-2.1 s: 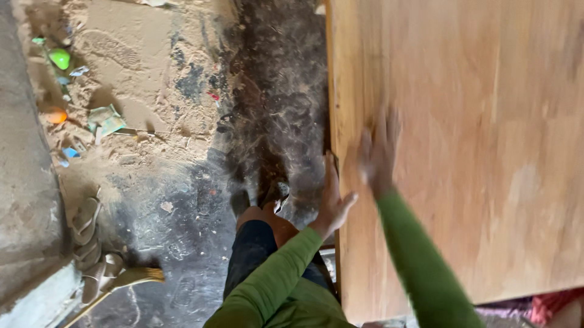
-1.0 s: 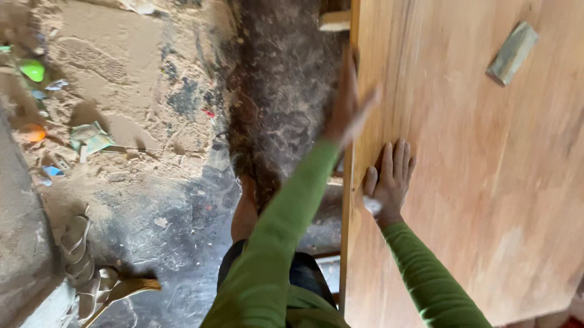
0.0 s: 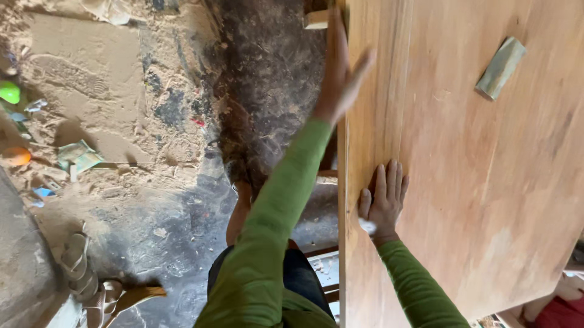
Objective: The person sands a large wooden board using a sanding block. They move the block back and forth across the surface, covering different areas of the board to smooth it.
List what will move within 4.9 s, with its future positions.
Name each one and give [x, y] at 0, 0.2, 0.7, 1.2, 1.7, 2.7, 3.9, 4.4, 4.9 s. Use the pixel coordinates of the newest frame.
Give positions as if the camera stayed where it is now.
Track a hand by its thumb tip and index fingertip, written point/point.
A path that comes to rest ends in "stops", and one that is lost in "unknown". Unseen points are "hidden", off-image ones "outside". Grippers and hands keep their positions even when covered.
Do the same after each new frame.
grey-green sanding block: [344, 20] [346, 133] [344, 84] [343, 23] outside outside outside outside outside
left hand: [375, 71]/[333, 28] [383, 145]/[340, 98] [377, 125]/[333, 76] [376, 57]/[335, 5] outside outside outside outside outside
right hand: [367, 193]/[383, 170] [368, 192]/[384, 169] [367, 189]/[383, 168] [367, 193]/[382, 173] [366, 191]/[385, 170] outside outside outside outside

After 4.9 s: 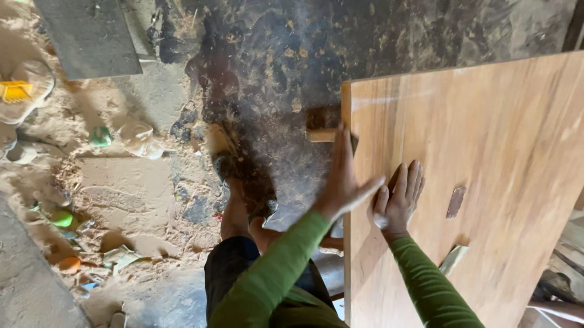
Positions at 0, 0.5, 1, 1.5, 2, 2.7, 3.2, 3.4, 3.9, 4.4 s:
grey-green sanding block: [353, 142] [351, 97] [354, 113] [352, 125] [338, 74] [352, 81] [376, 81] [425, 83] [441, 76] [542, 59]
left hand: [384, 174]/[344, 123] [385, 135]/[341, 86] [385, 156]/[345, 107] [381, 149]/[342, 105] [335, 80]/[335, 72] [342, 86]/[355, 77] [369, 99]/[382, 78] [394, 101]/[409, 80] [407, 106]/[423, 79] [514, 86]/[532, 57]
right hand: [384, 185]/[406, 164] [384, 187]/[405, 166] [384, 186]/[406, 166] [384, 185]/[406, 164] [388, 188]/[409, 167] [388, 188]/[412, 169] [457, 99]/[486, 115] [456, 99]/[487, 113] [461, 97]/[492, 112] [463, 97]/[492, 113]

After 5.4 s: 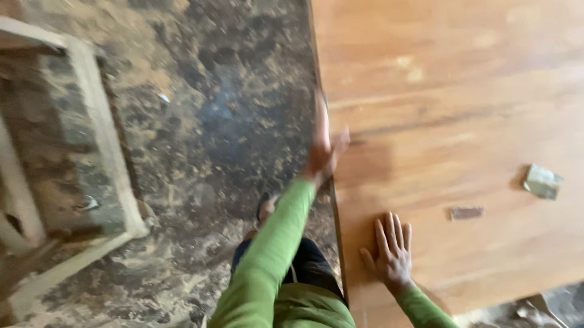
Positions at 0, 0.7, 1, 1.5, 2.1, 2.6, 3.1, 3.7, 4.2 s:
grey-green sanding block: [325, 101] [323, 64] [317, 3] outside outside outside outside outside outside
left hand: [348, 131]/[316, 94] [354, 93]/[320, 48] [344, 26]/outside outside outside outside outside outside outside
right hand: [361, 246]/[379, 218] [398, 23]/[436, 6] [392, 16]/outside [394, 14]/outside [396, 13]/outside [398, 13]/[433, 7] [455, 8]/[477, 42] outside/[479, 25] outside/[479, 24]

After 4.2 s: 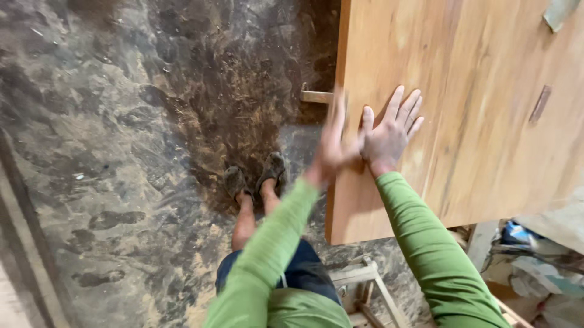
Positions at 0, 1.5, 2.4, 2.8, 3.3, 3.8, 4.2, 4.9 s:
grey-green sanding block: [344, 100] [344, 66] outside hidden hidden hidden hidden hidden
left hand: [362, 130]/[337, 87] [370, 90]/[338, 43] outside outside outside unknown
right hand: [365, 109]/[403, 88] [367, 106]/[405, 85] [366, 108]/[402, 88] [367, 102]/[405, 82] outside outside stops

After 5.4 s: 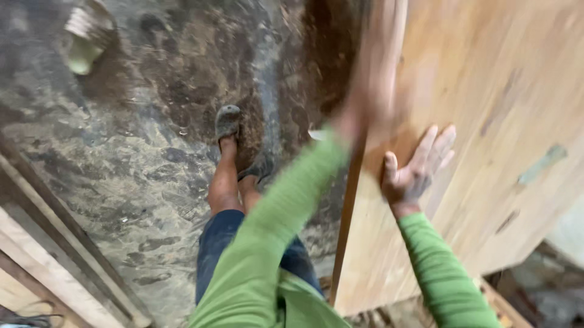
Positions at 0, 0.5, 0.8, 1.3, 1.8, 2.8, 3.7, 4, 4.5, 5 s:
grey-green sanding block: hidden [364, 108] [350, 213] [288, 270] [336, 298] [311, 294] [304, 315] outside [368, 316] [363, 319]
left hand: [404, 108]/[389, 66] [380, 141]/[355, 99] [351, 221]/[349, 197] [284, 268]/[295, 260] [328, 306]/[346, 299] [327, 271]/[365, 267] [338, 264]/[368, 252] [364, 265]/[393, 252] [380, 263]/[409, 252] [370, 284]/[387, 272]
right hand: [385, 153]/[435, 127] [384, 155]/[430, 132] [384, 182]/[425, 171] [306, 298]/[315, 284] [326, 302]/[324, 297] [310, 299]/[311, 296] [309, 320]/[309, 315] outside [341, 315]/[360, 317] [345, 325]/[365, 313]

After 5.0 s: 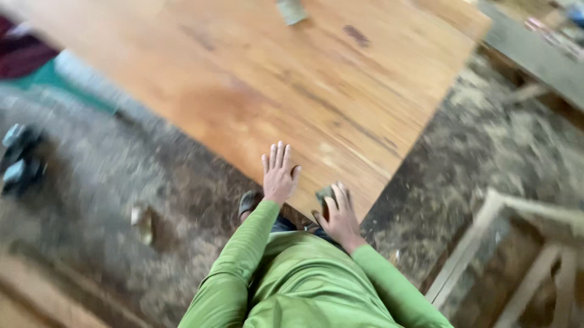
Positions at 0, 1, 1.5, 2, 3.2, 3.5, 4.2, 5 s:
grey-green sanding block: [328, 196] [297, 134] [321, 143] [311, 139] [286, 164] [232, 135] [334, 51] [301, 144]
left hand: [299, 167]/[286, 144] [281, 162]/[264, 150] [313, 182]/[288, 176] [307, 175]/[279, 168] [275, 211]/[264, 209] [331, 200]/[318, 190] [283, 116]/[268, 98] [274, 161]/[244, 159]
right hand: [313, 213]/[326, 191] [296, 165]/[294, 135] [322, 174]/[318, 143] [307, 164]/[303, 136] [287, 191]/[275, 166] [240, 166]/[229, 139] [321, 76]/[326, 51] [296, 174]/[291, 143]

